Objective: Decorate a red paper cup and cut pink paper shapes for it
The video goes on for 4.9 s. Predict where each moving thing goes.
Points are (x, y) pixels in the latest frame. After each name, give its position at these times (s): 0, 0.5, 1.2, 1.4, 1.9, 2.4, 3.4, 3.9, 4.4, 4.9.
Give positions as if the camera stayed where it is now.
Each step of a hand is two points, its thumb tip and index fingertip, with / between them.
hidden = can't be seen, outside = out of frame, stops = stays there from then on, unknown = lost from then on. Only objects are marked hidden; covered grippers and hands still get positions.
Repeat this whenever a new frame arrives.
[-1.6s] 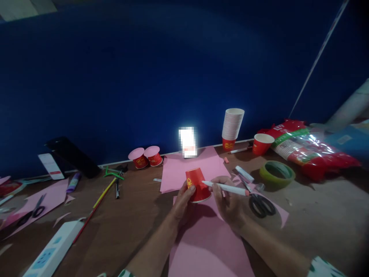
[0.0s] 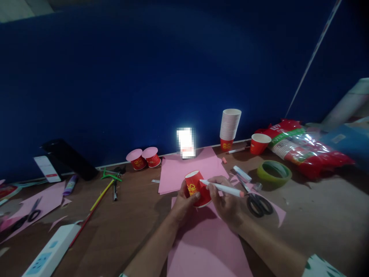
left hand: (201, 194)/(195, 175) (201, 193)/(197, 177) (200, 192)/(196, 178) (200, 192)/(197, 179) (200, 192)/(197, 178) (199, 192)/(197, 178) (199, 191)/(197, 178) (198, 190)/(196, 178) (192, 185)/(194, 175) (191, 184)/(193, 175)

